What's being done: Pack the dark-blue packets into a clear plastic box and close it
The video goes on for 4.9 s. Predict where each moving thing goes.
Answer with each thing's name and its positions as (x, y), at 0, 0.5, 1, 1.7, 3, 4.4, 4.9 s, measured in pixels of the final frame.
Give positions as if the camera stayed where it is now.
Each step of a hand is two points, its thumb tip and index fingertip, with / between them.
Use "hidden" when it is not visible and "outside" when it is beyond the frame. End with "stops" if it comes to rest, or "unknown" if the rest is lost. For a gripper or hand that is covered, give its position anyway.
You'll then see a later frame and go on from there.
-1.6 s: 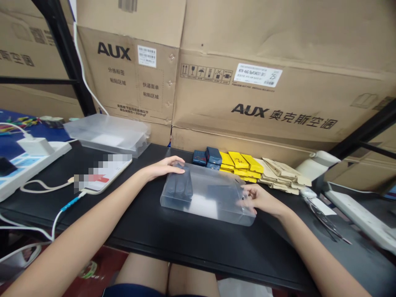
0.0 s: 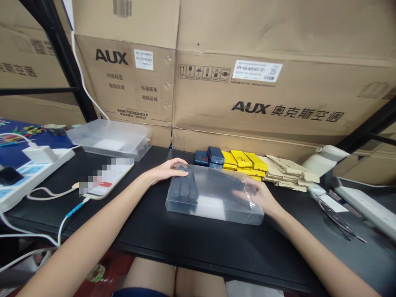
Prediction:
clear plastic box: (214, 196) (214, 195) (215, 196) (215, 195) (218, 202) (231, 217) (227, 210)
dark-blue packet: (233, 193) (234, 191) (234, 191) (233, 191) (235, 206) (217, 207) (217, 200)
left hand: (188, 174)/(188, 166) (188, 175)/(188, 167) (188, 175)/(188, 167) (189, 175)/(188, 167) (191, 179)/(191, 172) (200, 187)/(201, 178) (200, 179)/(199, 168)
right hand: (233, 192)/(240, 191) (232, 191)/(239, 187) (233, 193)/(243, 195) (232, 192)/(235, 194) (239, 211)/(230, 203) (224, 207)/(220, 200) (224, 199)/(220, 194)

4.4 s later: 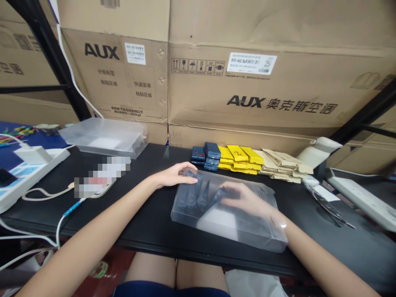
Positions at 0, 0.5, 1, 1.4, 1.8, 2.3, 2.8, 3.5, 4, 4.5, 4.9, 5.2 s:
dark-blue packet: (214, 200) (214, 194) (213, 193) (211, 193) (210, 193) (208, 194) (203, 191) (206, 192) (206, 196) (208, 199) (204, 194) (204, 194)
left hand: (197, 182)/(197, 173) (197, 175)/(196, 164) (197, 175)/(196, 165) (197, 175)/(196, 165) (197, 175)/(196, 165) (197, 175)/(196, 166) (197, 175)/(196, 166) (198, 177)/(195, 167) (198, 178)/(195, 170) stops
right hand: (220, 200)/(216, 194) (220, 193)/(217, 189) (220, 191)/(216, 184) (219, 191)/(216, 185) (218, 191)/(222, 191) (218, 201)/(215, 200) (218, 195)/(212, 191) (219, 194)/(212, 194) (220, 196)/(212, 191) (219, 197)/(214, 201) (223, 197)/(210, 191) (222, 195)/(211, 185)

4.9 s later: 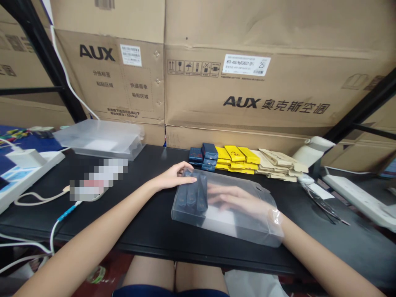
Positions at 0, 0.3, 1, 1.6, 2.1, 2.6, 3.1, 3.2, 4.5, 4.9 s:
right hand: (220, 197)/(208, 192) (220, 195)/(208, 186) (222, 196)/(209, 183) (221, 189)/(211, 180) (220, 190)/(210, 184) (220, 190)/(210, 184) (220, 191)/(210, 186) stops

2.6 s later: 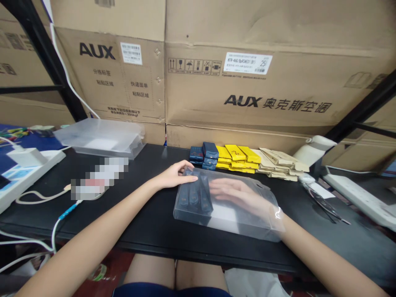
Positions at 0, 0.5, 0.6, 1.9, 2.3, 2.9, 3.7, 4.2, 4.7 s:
clear plastic box: (227, 205) (227, 205) (226, 205) (227, 205) (227, 205) (226, 207) (225, 209) (228, 199) (219, 203)
dark-blue packet: (205, 195) (204, 194) (205, 194) (206, 194) (204, 195) (204, 195) (201, 197) (196, 190) (187, 192)
left hand: (196, 179)/(194, 171) (196, 179)/(194, 170) (196, 179)/(194, 170) (197, 179)/(194, 170) (197, 179)/(194, 170) (197, 179)/(194, 170) (198, 182)/(195, 173) (196, 170)/(193, 159) (179, 149)/(191, 155)
right hand: (221, 189)/(211, 183) (221, 190)/(211, 185) (220, 190)/(210, 184) (221, 194)/(208, 185) (221, 193)/(208, 184) (213, 203)/(206, 187) (207, 206)/(207, 197) (202, 195)/(203, 163) (192, 201)/(188, 160)

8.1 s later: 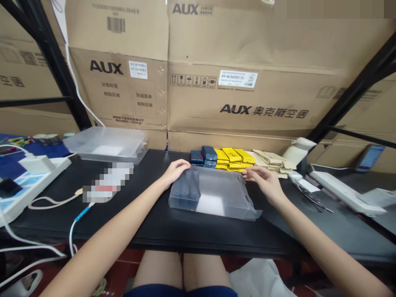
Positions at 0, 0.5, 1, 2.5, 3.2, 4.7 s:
dark-blue packet: (197, 155) (196, 154) (195, 156) (225, 153) (241, 156) (242, 158)
right hand: (247, 170)/(246, 170) (195, 161)/(194, 156) (191, 165)/(193, 161) (235, 151)/(232, 142) (254, 160)/(250, 149) (245, 166)/(241, 157)

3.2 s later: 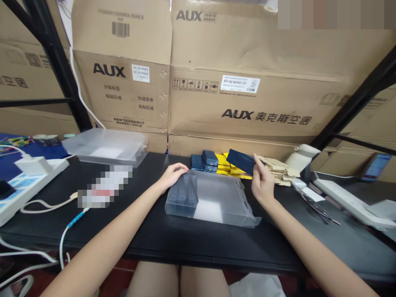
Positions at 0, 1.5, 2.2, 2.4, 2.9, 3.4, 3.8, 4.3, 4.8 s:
dark-blue packet: (242, 162) (243, 164) (247, 165) (248, 164) (245, 161) (251, 158) (251, 160) (256, 160) (257, 159)
right hand: (255, 167)/(251, 155) (246, 173)/(242, 164) (241, 171)/(249, 177) (243, 171)/(251, 180) (244, 170)/(245, 166) (250, 168)/(253, 160) (251, 170)/(251, 155) (252, 167)/(255, 153) (252, 166)/(255, 160)

